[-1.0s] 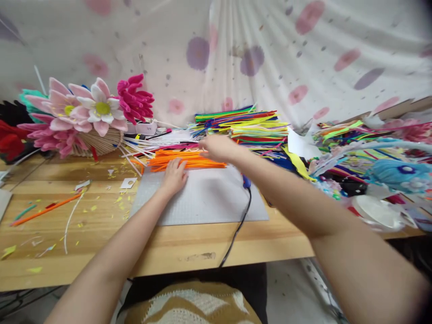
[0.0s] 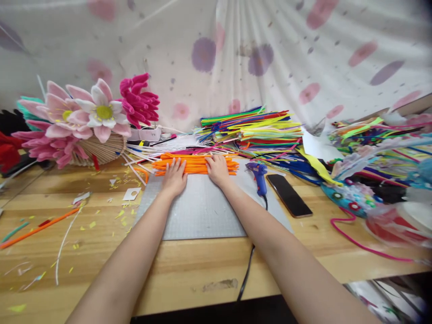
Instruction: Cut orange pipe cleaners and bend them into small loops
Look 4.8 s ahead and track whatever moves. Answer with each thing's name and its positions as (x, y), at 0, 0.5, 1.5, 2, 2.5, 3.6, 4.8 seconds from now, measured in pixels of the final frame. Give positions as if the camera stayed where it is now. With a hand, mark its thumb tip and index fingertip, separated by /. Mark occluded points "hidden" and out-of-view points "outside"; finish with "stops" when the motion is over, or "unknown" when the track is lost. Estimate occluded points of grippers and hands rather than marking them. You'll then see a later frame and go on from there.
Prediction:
orange pipe cleaner: hidden hidden (195, 162) (202, 149) (196, 171) (199, 175) (208, 181)
left hand: (186, 174)/(185, 162) (190, 184)/(183, 171) (174, 168)/(174, 165) (180, 167)/(184, 170) (196, 175)/(199, 175) (204, 183)/(202, 171) (204, 195)/(207, 182)
right hand: (207, 164)/(205, 159) (211, 162)/(204, 155) (218, 160)/(213, 155) (217, 156)/(212, 158) (199, 175)/(200, 179) (198, 179)/(202, 183) (219, 159)/(214, 162)

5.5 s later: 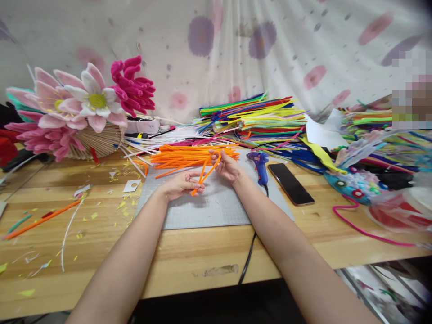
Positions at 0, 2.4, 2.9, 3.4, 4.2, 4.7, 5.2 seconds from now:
blue hot glue gun: (260, 165) (251, 155) (175, 157) (146, 163) (99, 172) stops
orange pipe cleaner: (207, 172) (215, 175) (215, 175) (201, 184) (207, 181) stops
left hand: (201, 187)/(207, 175) (206, 178)/(198, 162) (179, 169)/(169, 161) unknown
right hand: (217, 149)/(211, 151) (239, 157)/(241, 160) (170, 170)/(176, 159) (197, 174)/(193, 175) (208, 135)/(204, 137) (218, 143)/(216, 144) (220, 144)/(218, 143)

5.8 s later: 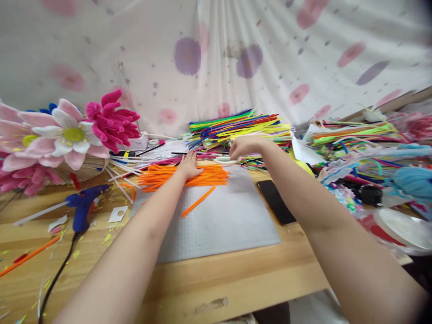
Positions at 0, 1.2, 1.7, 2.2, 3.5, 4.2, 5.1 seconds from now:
white-handled scissors: (233, 162) (219, 224) (204, 238) (209, 235) (209, 237) (247, 194) (252, 216)
orange pipe cleaner: (198, 202) hidden (177, 193) (188, 195) (184, 195) (194, 214) (194, 214)
right hand: (234, 161)/(233, 161) (214, 180)/(202, 198) (206, 186)/(194, 216) (207, 183)/(192, 208) (214, 183)/(203, 209) (238, 181)/(242, 181) (218, 182)/(218, 182)

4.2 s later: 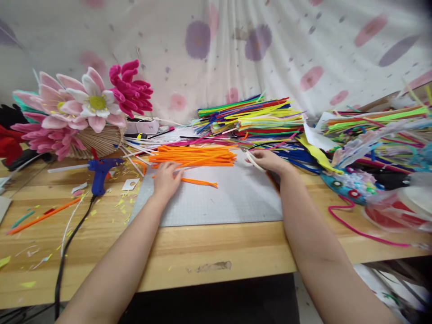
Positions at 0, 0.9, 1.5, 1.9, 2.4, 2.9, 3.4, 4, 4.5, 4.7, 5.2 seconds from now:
white-handled scissors: (251, 158) (254, 169) (254, 169) (254, 169) (254, 169) (254, 169) (254, 169) (247, 163) (250, 159) (236, 154) (213, 172)
orange pipe cleaner: hidden (200, 161) (200, 153) (200, 171) (199, 171) (201, 164) (202, 164) (186, 167) (187, 166) stops
left hand: (184, 171)/(183, 166) (178, 164)/(180, 162) (192, 156)/(199, 158) (198, 170)/(204, 169) (198, 172)/(204, 170) unknown
right hand: (244, 158)/(248, 161) (224, 158)/(224, 160) (204, 156)/(210, 161) (206, 154)/(208, 159) (205, 156)/(208, 160) (207, 156)/(209, 159) (210, 155)/(214, 156) (248, 164)/(248, 161) (246, 161)/(249, 162) (233, 150)/(229, 154) (222, 154)/(205, 175)

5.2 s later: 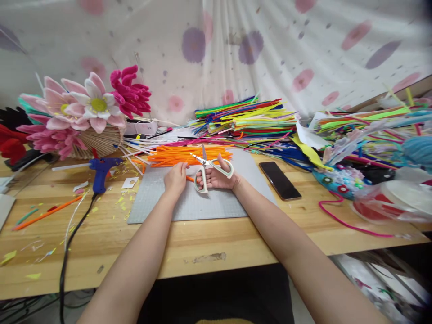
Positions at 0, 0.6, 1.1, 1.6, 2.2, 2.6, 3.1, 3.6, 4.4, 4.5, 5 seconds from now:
white-handled scissors: (208, 169) (213, 165) (215, 162) (230, 161) (241, 161) (241, 161) (241, 162) (244, 166) stops
orange pipe cleaner: (187, 165) (200, 164) (199, 165) (199, 178) stops
left hand: (185, 164)/(187, 168) (193, 168)/(196, 172) (192, 168)/(194, 174) (191, 170)/(190, 165) (180, 169)/(179, 166) (175, 163)/(178, 161) (176, 159)/(176, 155) (186, 162)/(187, 157) (198, 167)/(203, 169) (199, 167)/(204, 169) (202, 169)/(206, 172)
right hand: (218, 153)/(201, 173) (225, 150)/(204, 166) (224, 150)/(212, 165) unknown

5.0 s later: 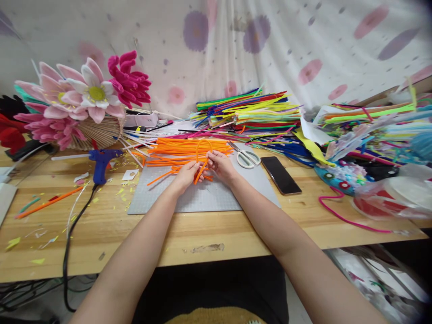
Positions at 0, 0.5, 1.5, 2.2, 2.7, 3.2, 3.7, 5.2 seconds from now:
white-handled scissors: (244, 157) (244, 157) (244, 157) (247, 152) (215, 159) (216, 156) (217, 154) (247, 146)
orange pipe cleaner: (201, 161) (201, 161) (189, 154) (182, 154) (180, 152) (197, 157) (201, 158) (197, 184)
left hand: (202, 163)/(206, 166) (204, 163)/(205, 168) (188, 160)/(193, 165) (180, 161)/(181, 164) (179, 160)/(180, 163) (194, 163)/(194, 168) (195, 164)/(197, 170) (183, 165)/(184, 164)
right hand: (207, 153)/(207, 158) (205, 154)/(205, 158) (232, 146)/(232, 146) (244, 150)/(246, 153) (222, 145)/(205, 164) (228, 143)/(207, 160) (227, 143)/(210, 158) (242, 154)/(250, 149)

